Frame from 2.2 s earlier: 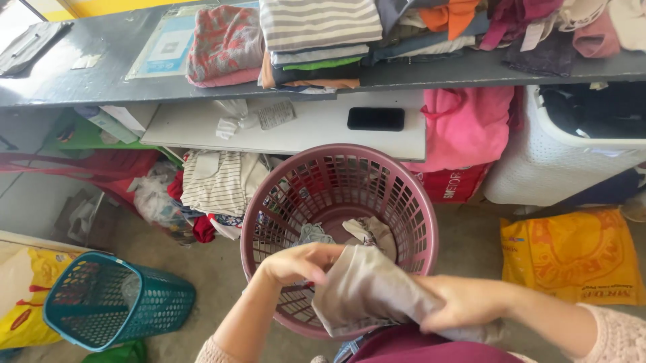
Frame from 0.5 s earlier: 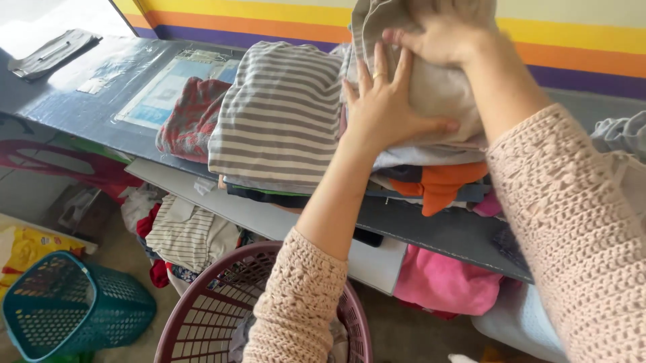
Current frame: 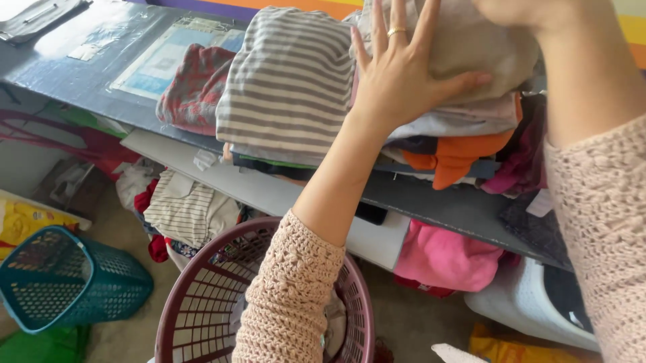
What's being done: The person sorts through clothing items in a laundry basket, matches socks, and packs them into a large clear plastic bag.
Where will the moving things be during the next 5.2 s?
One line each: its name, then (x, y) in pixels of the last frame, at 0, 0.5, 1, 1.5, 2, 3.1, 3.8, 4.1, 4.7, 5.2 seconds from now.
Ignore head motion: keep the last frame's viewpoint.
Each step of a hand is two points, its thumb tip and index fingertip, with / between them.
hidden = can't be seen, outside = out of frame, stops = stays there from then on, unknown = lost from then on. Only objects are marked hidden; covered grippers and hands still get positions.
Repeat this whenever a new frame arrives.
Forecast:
floral underwear with pink waistband: hidden (299, 320) (299, 320) (299, 320) (299, 320) (224, 347) outside outside outside outside
left hand: (480, 86)/outside (376, 191)/(347, 135) (282, 334)/(282, 302) (236, 350)/(232, 325) (166, 332)/(177, 337) outside outside outside outside outside

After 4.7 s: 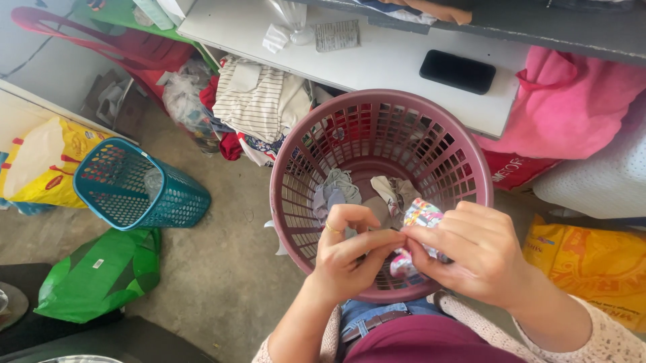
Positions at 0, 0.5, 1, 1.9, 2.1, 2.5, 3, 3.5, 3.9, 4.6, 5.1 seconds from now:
floral underwear with pink waistband: (420, 227) (418, 241) (424, 235) (428, 237) (426, 218) (452, 190) (393, 188) (407, 189) (415, 195) (444, 165) (392, 178)
left hand: (396, 246)/(395, 233) (340, 223)/(371, 234) (324, 199)/(353, 234) (402, 232)/(395, 226) (424, 242)/(413, 214) (372, 215)/(366, 207) (386, 188)/(392, 147) (323, 183)/(315, 157) (324, 187)/(334, 176) (346, 164)/(346, 148) (292, 139)/(289, 131)
right hand: (413, 241)/(412, 229) (425, 224)/(424, 219) (434, 225)/(430, 220) (428, 235)/(419, 212) (450, 224)/(444, 205) (562, 158)/(570, 150) (418, 199)/(402, 174) (515, 168)/(491, 147) (510, 182)/(490, 171) (545, 154)/(532, 139) (518, 181)/(497, 176)

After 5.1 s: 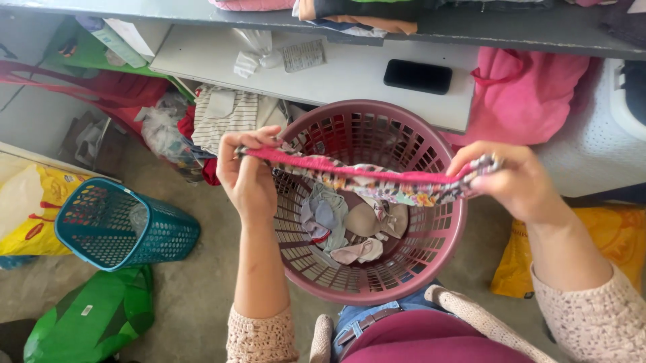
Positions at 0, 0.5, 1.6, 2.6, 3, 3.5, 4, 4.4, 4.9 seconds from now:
floral underwear with pink waistband: (363, 178) (385, 176) (373, 210) (513, 191) outside outside outside outside outside
left hand: (263, 149)/(259, 143) (371, 158)/(384, 142) (328, 180)/(377, 164) (528, 166)/(518, 126) outside outside outside outside outside
right hand: (478, 172)/(459, 169) (383, 203)/(380, 155) (367, 180)/(354, 177) (527, 174)/(513, 162) outside outside outside outside outside

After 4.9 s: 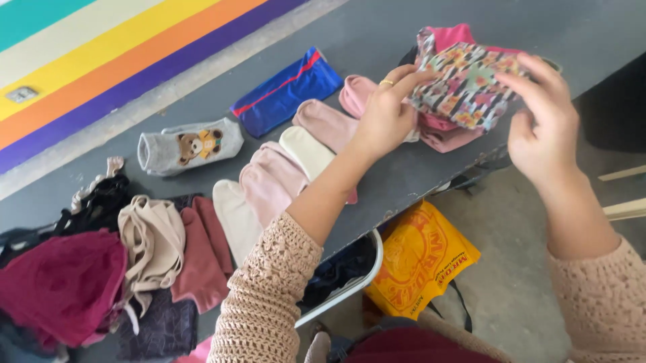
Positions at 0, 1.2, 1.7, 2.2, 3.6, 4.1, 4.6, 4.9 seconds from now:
left hand: (407, 106)/(437, 74) outside outside outside outside outside outside outside
right hand: (525, 114)/(494, 82) outside unknown

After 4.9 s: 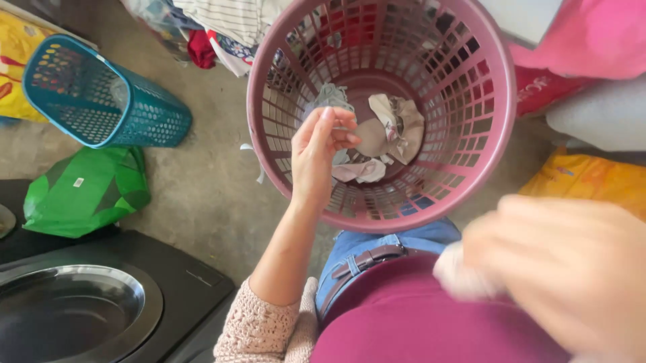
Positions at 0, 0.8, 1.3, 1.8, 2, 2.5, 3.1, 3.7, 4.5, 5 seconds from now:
beige bra: (390, 135) (390, 135) (355, 123) (393, 82) (414, 97) (462, 118) outside outside hidden hidden
left hand: (325, 110)/(348, 115) (340, 161)/(333, 143) (363, 144)/(362, 140) (370, 137)/(361, 115) (369, 131)/(376, 115) (413, 114)/(418, 83) outside outside (292, 124)/(293, 121) (304, 172)/(299, 165)
right hand: (502, 264)/(492, 258) (378, 167)/(378, 161) (374, 144)/(366, 111) (411, 89)/(404, 71) (442, 83)/(433, 62) (485, 122)/(513, 80) outside outside (390, 142)/(385, 129) (329, 170)/(324, 160)

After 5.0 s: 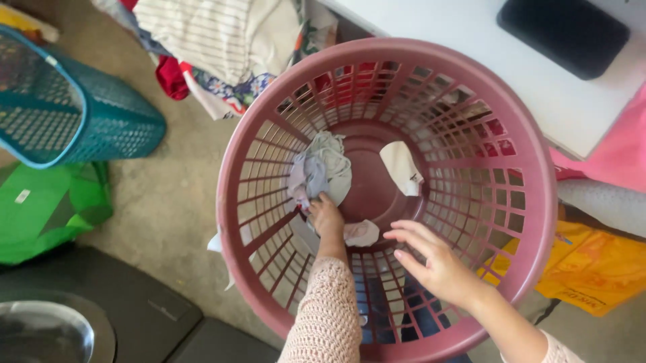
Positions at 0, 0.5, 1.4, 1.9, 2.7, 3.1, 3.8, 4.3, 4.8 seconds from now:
pale mint underwear: (333, 169) (336, 187) (487, 283) (525, 313) outside (571, 279) (540, 277) (594, 236) (509, 173)
left hand: (329, 208)/(323, 197) (348, 196)/(339, 190) (539, 300)/(553, 262) (472, 289)/(472, 249) outside (231, 256)/(225, 222) (96, 230)/outside unknown
right hand: (398, 255)/(388, 236) (410, 251)/(403, 232) (528, 328)/(572, 243) outside outside outside unknown

